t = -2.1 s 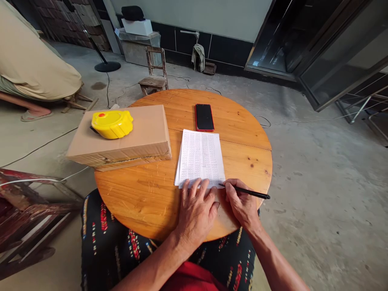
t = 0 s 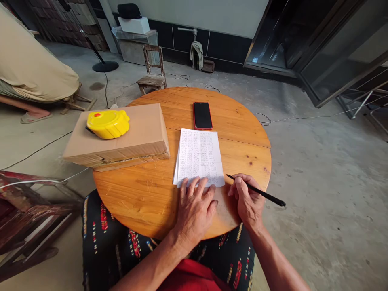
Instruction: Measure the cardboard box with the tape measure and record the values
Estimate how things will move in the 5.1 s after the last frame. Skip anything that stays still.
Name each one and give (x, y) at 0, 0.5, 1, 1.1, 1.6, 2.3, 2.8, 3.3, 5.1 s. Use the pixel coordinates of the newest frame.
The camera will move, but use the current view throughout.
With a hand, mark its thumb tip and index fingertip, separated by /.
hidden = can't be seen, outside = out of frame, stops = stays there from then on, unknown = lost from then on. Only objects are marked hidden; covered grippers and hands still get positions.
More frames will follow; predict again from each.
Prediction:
black pen: (256, 190) (257, 186) (248, 185) (242, 185) (230, 174) (229, 170) (229, 166) stops
stapled white paper sheets: (199, 158) (199, 158) (199, 158) (199, 158) (199, 158) (189, 160) (191, 163) (196, 160) (196, 159)
left hand: (213, 199)/(216, 188) (207, 198)/(211, 185) (177, 188)/(180, 178) (179, 185)/(180, 176) (181, 183)/(180, 173) (176, 187)/(178, 172) (171, 188)/(175, 176) (173, 189)/(178, 179) (194, 141)/(191, 133)
right hand: (238, 177)/(234, 180) (249, 177)/(243, 172) (240, 179)/(238, 169) (235, 179)/(234, 170) (239, 172)/(229, 163) (193, 169)/(193, 166) (201, 152)/(208, 153) (212, 136)/(218, 137) (227, 176)/(220, 174)

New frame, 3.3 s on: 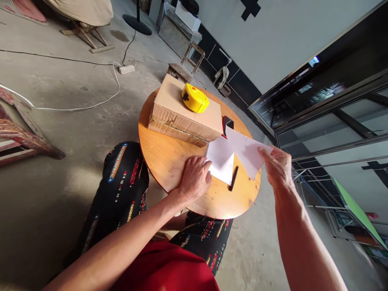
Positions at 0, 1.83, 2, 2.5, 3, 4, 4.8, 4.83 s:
stapled white paper sheets: (228, 158) (222, 159) (221, 160) (219, 162) (224, 168) (219, 197) outside outside
left hand: (207, 172)/(213, 166) (222, 144)/(220, 137) (219, 142)/(218, 134) (219, 141)/(216, 135) (233, 138)/(227, 134) (256, 190)/(230, 181) outside unknown
right hand: (258, 148)/(257, 151) (253, 178)/(249, 175) (256, 178)/(252, 177) (256, 179)/(251, 176) (257, 180)/(249, 175) (272, 211)/(261, 201) outside outside

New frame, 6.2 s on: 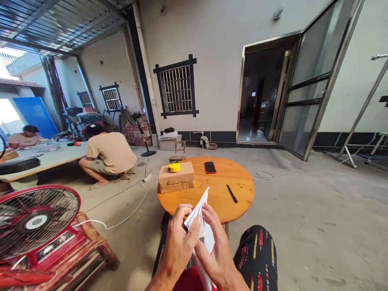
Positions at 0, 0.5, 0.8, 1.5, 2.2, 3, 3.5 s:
stapled white paper sheets: (202, 225) (200, 232) (201, 240) (202, 248) (200, 242) (200, 235) (199, 210)
left hand: (198, 217)/(196, 217) (181, 203)/(177, 207) (177, 203)/(172, 206) (184, 202)/(180, 202) (182, 199)/(179, 198) (183, 198)/(184, 194) (186, 194)/(182, 194)
right hand: (196, 238)/(201, 212) (235, 218)/(234, 226) (246, 202)/(252, 211) (239, 219)/(236, 213) (238, 194)/(237, 184) (234, 196)/(234, 191) (195, 226)/(188, 220)

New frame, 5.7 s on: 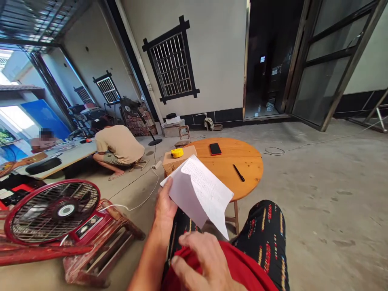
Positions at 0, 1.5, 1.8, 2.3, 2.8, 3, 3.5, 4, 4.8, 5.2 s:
stapled white paper sheets: hidden (208, 209) (211, 214) (216, 218) (216, 212) (218, 211) (215, 214) (220, 216) (221, 182) (218, 205)
right hand: (188, 255)/(179, 248) (221, 199)/(222, 181) (227, 195)/(225, 182) (230, 193)/(230, 185) (232, 191)/(228, 186) (231, 189)/(225, 182) (231, 189)/(225, 180) (231, 184)/(228, 180) (219, 180)/(219, 179) (206, 183)/(208, 172)

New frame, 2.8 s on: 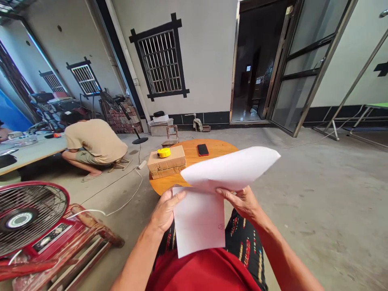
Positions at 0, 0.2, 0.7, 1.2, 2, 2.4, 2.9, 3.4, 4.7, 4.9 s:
stapled white paper sheets: (201, 212) (203, 210) (200, 214) (204, 216) (207, 182) (203, 205) (204, 200) (212, 201) (199, 169) (196, 169)
left hand: (187, 192)/(187, 187) (189, 191)/(191, 185) (190, 196)/(193, 186) (191, 188)/(189, 185) (213, 206)/(204, 186) (199, 182)/(204, 182) (197, 184)/(204, 186) (192, 193)/(190, 207) (189, 181)/(194, 185) (189, 180)/(193, 180)
right hand: (217, 191)/(213, 186) (216, 189)/(211, 182) (216, 189)/(211, 180) (216, 184)/(214, 180) (205, 180)/(205, 180) (192, 184)/(195, 172) (219, 171)/(221, 169) (207, 181)/(203, 173) (199, 145)/(202, 151) (199, 148)/(197, 152)

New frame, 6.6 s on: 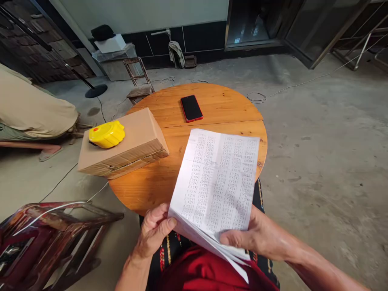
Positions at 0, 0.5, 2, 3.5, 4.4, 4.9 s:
stapled white paper sheets: (215, 194) (215, 192) (199, 186) (199, 177) (193, 196) (187, 196)
left hand: (172, 222)/(174, 209) (174, 217)/(178, 207) (176, 180)/(171, 164) (204, 196)/(203, 180) (198, 179)/(200, 164) (187, 178)/(189, 166)
right hand: (223, 244)/(210, 214) (221, 233)/(215, 234) (216, 171)/(215, 166) (198, 127)/(199, 130) (194, 148)/(197, 158) (202, 196)/(197, 199)

